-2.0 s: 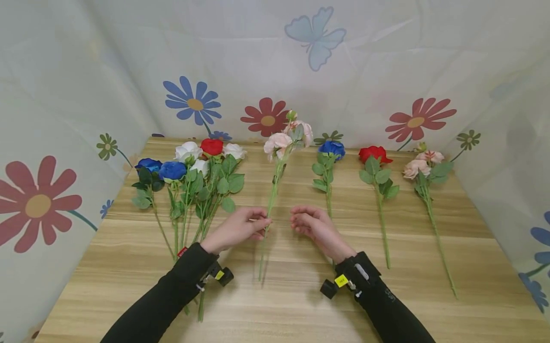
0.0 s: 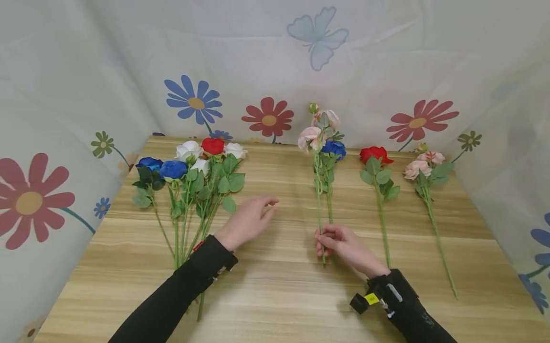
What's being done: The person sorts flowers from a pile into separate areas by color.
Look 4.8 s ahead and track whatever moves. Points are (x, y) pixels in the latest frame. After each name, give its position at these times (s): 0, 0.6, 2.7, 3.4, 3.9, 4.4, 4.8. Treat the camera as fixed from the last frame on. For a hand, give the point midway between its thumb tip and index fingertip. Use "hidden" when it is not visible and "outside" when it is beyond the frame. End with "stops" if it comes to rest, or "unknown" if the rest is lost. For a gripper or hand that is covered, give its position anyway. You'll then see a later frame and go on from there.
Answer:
pink flower sprig: (318, 170) (356, 172) (441, 196) (440, 197) stops
left hand: (282, 204) (269, 203) (263, 210) (263, 212) (264, 211) (263, 210) (259, 207)
right hand: (318, 237) (365, 238) (435, 239) (438, 245) (430, 224) (427, 223) (425, 212)

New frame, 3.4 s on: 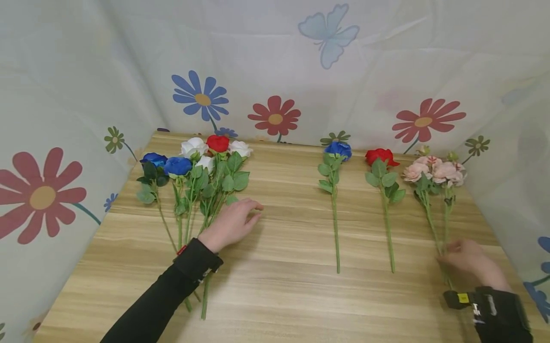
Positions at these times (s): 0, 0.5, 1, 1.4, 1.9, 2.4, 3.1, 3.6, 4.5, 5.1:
white rose: (229, 187) (229, 187) (229, 187) (229, 187) (229, 187) (229, 187) (229, 187) (229, 189) (237, 190) (245, 192)
left hand: (267, 211) (268, 210) (267, 210) (263, 206) (245, 205) (218, 207) (214, 229) (217, 234) (229, 225) (245, 234)
right hand: (443, 250) (436, 228) (433, 227) (431, 216) (393, 200) (350, 190) (314, 195) (309, 200) (305, 204) (304, 208)

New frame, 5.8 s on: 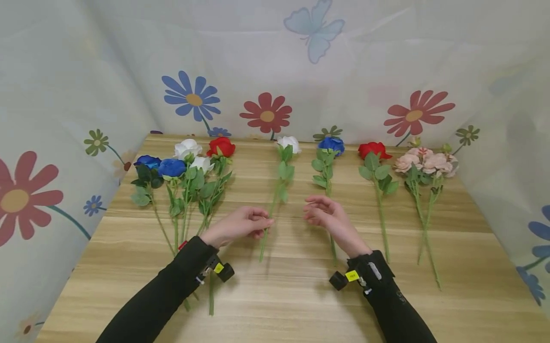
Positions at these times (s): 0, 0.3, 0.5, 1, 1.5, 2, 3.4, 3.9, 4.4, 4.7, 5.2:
red rose: (217, 183) (217, 183) (217, 183) (217, 183) (217, 183) (217, 183) (217, 183) (221, 186) (223, 184) (227, 180) (245, 167)
left hand: (276, 222) (283, 216) (283, 217) (280, 220) (270, 218) (257, 212) (205, 230) (220, 232) (227, 235) (230, 231) (246, 226)
right hand: (311, 203) (313, 203) (314, 203) (314, 203) (310, 205) (302, 201) (261, 209) (266, 209) (271, 209) (274, 209) (284, 205)

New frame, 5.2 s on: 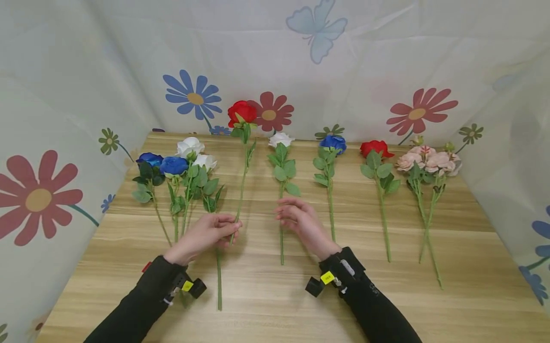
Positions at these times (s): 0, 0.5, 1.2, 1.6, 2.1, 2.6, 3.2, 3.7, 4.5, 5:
red rose: (246, 164) (276, 157) (305, 162) (309, 164) (319, 168) (349, 175) (376, 179) (376, 184) stops
left hand: (247, 224) (274, 222) (299, 231) (303, 234) (295, 223) (273, 208) (267, 207) stops
right hand: (286, 204) (296, 196) (302, 182) (305, 183) (315, 185) (344, 193) (374, 197) (381, 204) stops

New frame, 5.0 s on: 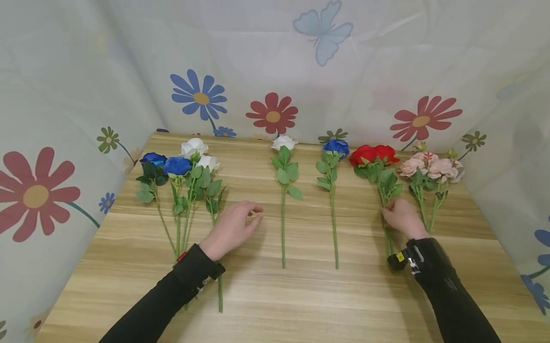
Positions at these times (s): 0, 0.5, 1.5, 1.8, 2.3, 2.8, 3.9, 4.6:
white rose: (192, 188) (192, 188) (192, 188) (192, 188) (192, 188) (192, 188) (199, 191) (212, 174)
left hand: (267, 212) (265, 211) (238, 206) (227, 206) (206, 209) (198, 222) (212, 218) (226, 209)
right hand: (384, 211) (385, 207) (343, 189) (321, 185) (286, 191) (268, 200) (271, 200) (277, 197)

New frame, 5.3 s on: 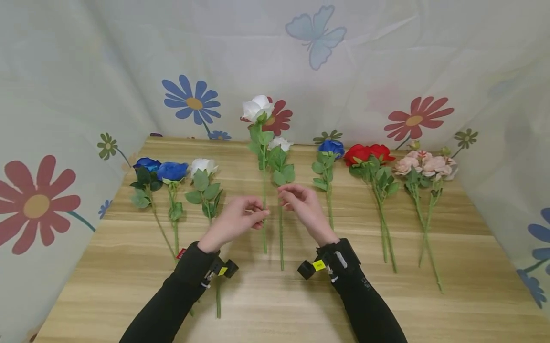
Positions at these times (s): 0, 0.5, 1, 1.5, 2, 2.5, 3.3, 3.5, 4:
white rose: (263, 165) (279, 179) (278, 178) (278, 187) (271, 198) (270, 199) (267, 193) stops
left hand: (273, 214) (282, 227) (270, 211) (260, 204) stops
right hand: (284, 190) (280, 196) (280, 200) (284, 205) (285, 213) (293, 229) (281, 218) (281, 213) (282, 220)

